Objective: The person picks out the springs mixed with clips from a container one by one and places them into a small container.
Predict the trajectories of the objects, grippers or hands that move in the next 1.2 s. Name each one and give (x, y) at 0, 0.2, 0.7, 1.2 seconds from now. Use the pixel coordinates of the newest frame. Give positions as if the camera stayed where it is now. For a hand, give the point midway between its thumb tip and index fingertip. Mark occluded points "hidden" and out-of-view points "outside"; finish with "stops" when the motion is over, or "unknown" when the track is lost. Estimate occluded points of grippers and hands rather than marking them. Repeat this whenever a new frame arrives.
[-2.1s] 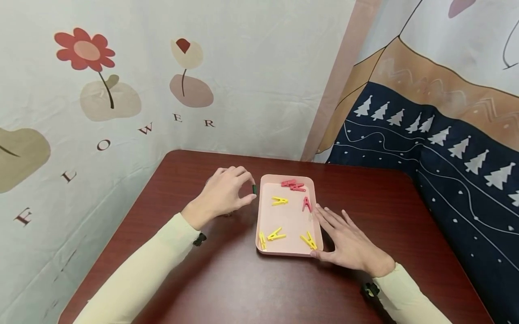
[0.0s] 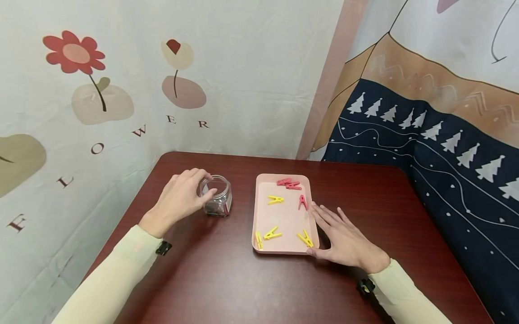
left hand: (204, 187) (205, 186) (208, 184) (218, 188)

